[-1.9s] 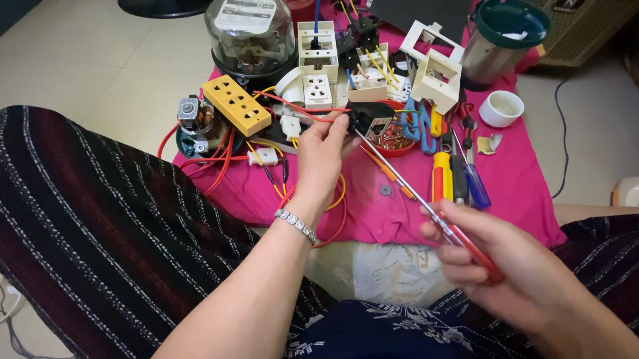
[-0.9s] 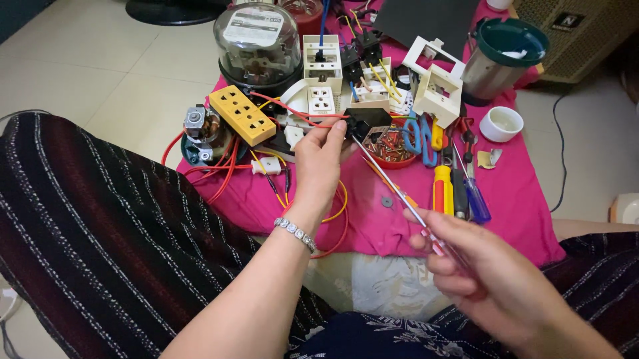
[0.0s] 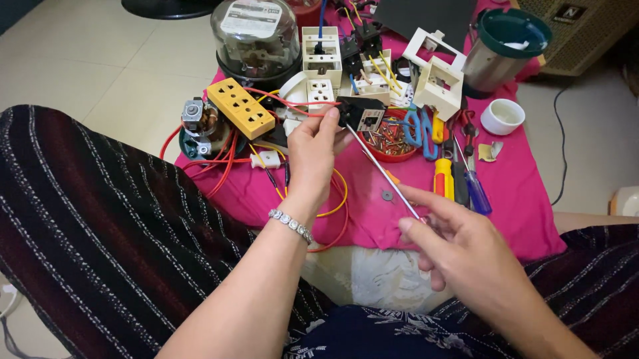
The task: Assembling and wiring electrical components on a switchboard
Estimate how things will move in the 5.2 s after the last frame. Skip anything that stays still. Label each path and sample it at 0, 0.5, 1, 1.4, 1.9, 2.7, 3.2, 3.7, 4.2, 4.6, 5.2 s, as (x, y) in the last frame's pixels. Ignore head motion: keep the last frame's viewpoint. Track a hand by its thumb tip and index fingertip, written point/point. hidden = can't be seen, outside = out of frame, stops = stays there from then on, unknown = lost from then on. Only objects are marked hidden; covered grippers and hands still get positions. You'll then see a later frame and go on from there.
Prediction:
long screwdriver with red handle: (412, 210) (412, 206) (420, 209) (417, 208) (403, 206) (423, 196) (397, 199) (405, 192) (408, 192) (411, 189) (423, 193)
black circuit breaker with wires: (361, 114) (364, 115) (364, 111) (369, 112) (358, 107) (358, 109) (349, 117) (350, 124) (356, 120) (360, 120) (362, 114)
left hand: (331, 113)/(343, 113) (336, 112)/(345, 109) (334, 110)/(345, 109) (338, 109)/(347, 108) (328, 107)/(336, 99) (329, 109)/(339, 106) (319, 110)/(330, 113) (327, 112)/(336, 109) (335, 109)/(343, 96) (334, 109)/(344, 96) (334, 105)/(343, 89)
right hand: (404, 226)/(396, 193) (418, 216)/(397, 197) (442, 203)/(397, 191) (432, 207)/(386, 189) (404, 221)/(392, 204) (441, 192)/(394, 187) (408, 209)/(386, 200) (413, 200)/(394, 192) (416, 205)/(385, 193) (421, 201)/(381, 195) (447, 196)/(386, 180)

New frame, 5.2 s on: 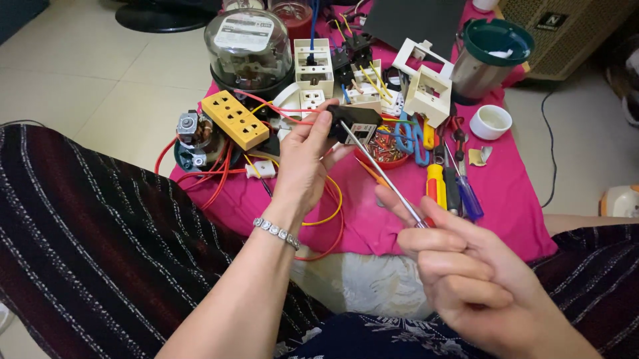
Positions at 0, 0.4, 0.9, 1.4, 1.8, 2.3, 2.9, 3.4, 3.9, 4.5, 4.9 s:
long screwdriver with red handle: (406, 205) (392, 207) (392, 207) (389, 204) (402, 190) (375, 186) (374, 173) (367, 197) stops
black circuit breaker with wires: (353, 124) (346, 124) (346, 123) (344, 125) (294, 104) (274, 107) (299, 121) (375, 174) (362, 184) (363, 188) (400, 172)
left hand: (325, 116)/(334, 100) (318, 113)/(328, 102) (323, 114)/(331, 101) (322, 115)/(330, 101) (256, 87)/(268, 92) (234, 88)/(247, 103) (268, 99)/(275, 108) (364, 139)/(365, 138) (340, 125)/(340, 117) (328, 112)/(324, 108) (342, 104)/(326, 99)
right hand: (437, 204)/(377, 189) (392, 225)/(373, 204) (395, 220)/(373, 203) (409, 201)/(366, 198) (412, 213)/(400, 212) (369, 211)/(369, 205) (361, 187)/(366, 165) (373, 178)/(363, 173) (364, 193)/(356, 188) (360, 194)/(352, 194) (392, 170)/(386, 167)

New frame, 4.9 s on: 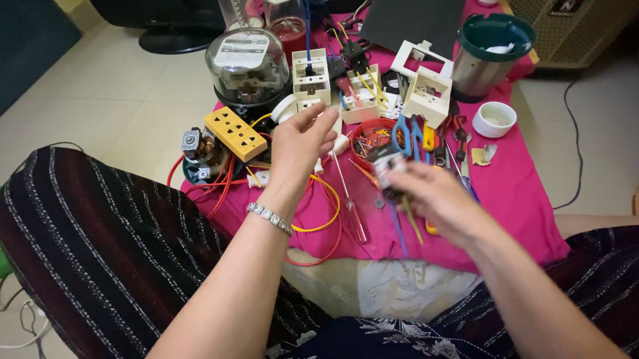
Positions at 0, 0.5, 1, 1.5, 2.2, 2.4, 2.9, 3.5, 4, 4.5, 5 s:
black circuit breaker with wires: (393, 175) (497, 154) (492, 153) (394, 173) (386, 115) (404, 87) (399, 33) (324, 56) stops
left hand: (334, 111)/(322, 107) (327, 150)/(331, 140) (336, 151)/(336, 148) (376, 149)/(378, 153) (368, 128)/(341, 105) (352, 142)/(336, 122) (367, 147)/(359, 120) (349, 148)/(341, 125) (342, 176)/(341, 167) (342, 188)/(334, 188) (361, 172)/(358, 168)
right hand: (388, 173)/(385, 170) (504, 158)/(500, 155) (505, 154)/(496, 155) (398, 170)/(396, 161) (377, 137)/(382, 145) (400, 101)/(416, 104) (404, 67)/(430, 37) (413, 133)/(411, 117) (416, 169)/(414, 160) (419, 168)/(416, 164) (434, 121)/(457, 89)

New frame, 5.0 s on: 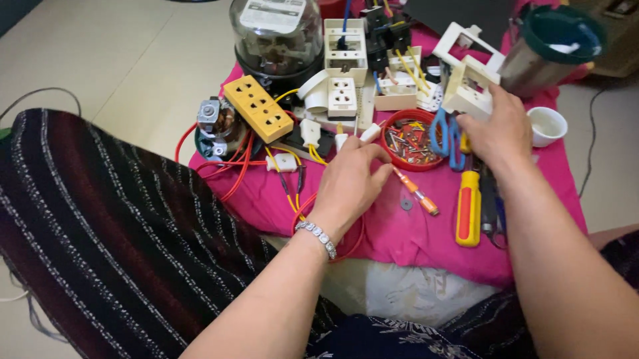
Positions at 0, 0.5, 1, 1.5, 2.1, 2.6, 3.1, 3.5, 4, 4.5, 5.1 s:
cream plastic mounting box: (470, 88) (426, 116) (376, 179) (377, 197) (377, 197) (377, 197) (377, 197) (377, 197) (377, 197) (377, 197) (365, 188)
white switch faceplates: (429, 96) (429, 96) (429, 96) (429, 96) (429, 96) (414, 89) (443, 69) (406, 131) (381, 139) (421, 176) (395, 200)
cream socket box with yellow wires: (396, 83) (396, 83) (396, 83) (396, 83) (396, 83) (384, 88) (399, 85) stops
left hand: (387, 169)/(383, 164) (360, 117)/(368, 129) (365, 162)/(355, 133) (375, 149)/(355, 133) (370, 149)/(359, 137) (368, 149)/(359, 137) (368, 146)/(361, 135) (387, 127)/(373, 123) (366, 141)/(384, 143) (338, 157)/(337, 159) (358, 178)/(337, 165)
right hand: (464, 119)/(494, 87) (444, 160)/(440, 130) (443, 144)/(443, 135) (417, 113)/(426, 103) (462, 116)/(456, 101) (426, 95)/(447, 88) (466, 78)/(471, 69) (448, 100)/(430, 111) (387, 145)/(401, 124) (385, 200)/(410, 168) (371, 223)/(399, 191)

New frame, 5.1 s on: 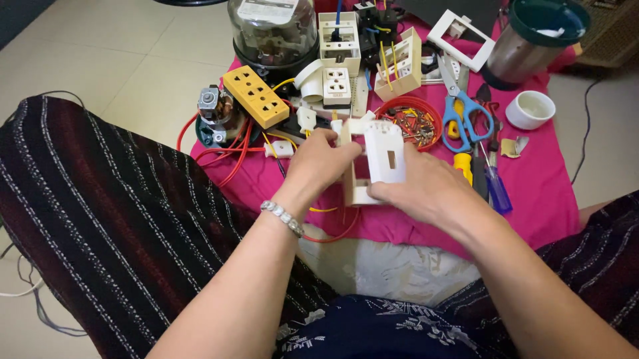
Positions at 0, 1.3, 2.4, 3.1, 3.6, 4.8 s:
cream plastic mounting box: (363, 163) (359, 134) (360, 133) (359, 130) (360, 131) (371, 140)
white switch faceplates: (386, 157) (366, 128) (365, 126) (363, 123) (361, 123) (370, 133)
left hand: (355, 151)/(336, 142) (344, 109)/(358, 112) (361, 114)/(354, 111) (357, 112)/(352, 108) (351, 106)/(353, 106) (376, 103)/(368, 118)
right hand: (368, 192)/(396, 164) (360, 167)/(400, 110) (363, 170)/(399, 109) (360, 166)/(395, 105) (383, 142)/(404, 111) (382, 137)/(384, 121)

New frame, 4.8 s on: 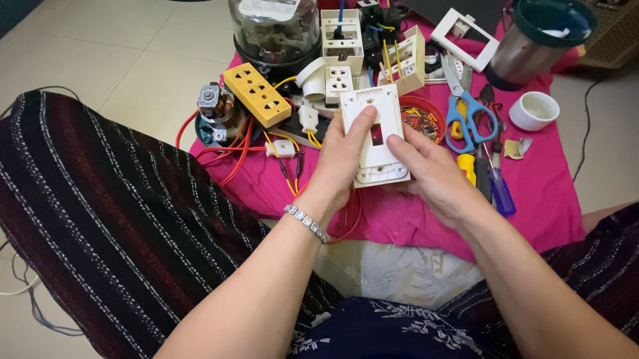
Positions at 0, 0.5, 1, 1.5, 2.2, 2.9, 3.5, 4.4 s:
cream plastic mounting box: (375, 141) (376, 138) (376, 138) (375, 136) (376, 137) (349, 145) (360, 147) (360, 144)
white switch faceplates: (375, 134) (376, 132) (377, 132) (376, 131) (377, 132) (352, 140) (363, 142) (365, 139)
left hand: (382, 104)/(373, 118) (388, 104)/(376, 117) (387, 100)/(376, 116) (385, 101)/(375, 118) (387, 104)/(374, 117) (369, 113)/(348, 127) (384, 117)/(359, 131) (385, 116)/(359, 127)
right hand: (387, 138)/(388, 121) (389, 137)/(387, 119) (387, 139)/(388, 120) (387, 137)/(389, 118) (388, 139)/(388, 118) (419, 151)/(417, 150) (428, 140)/(424, 137) (427, 138)/(431, 136)

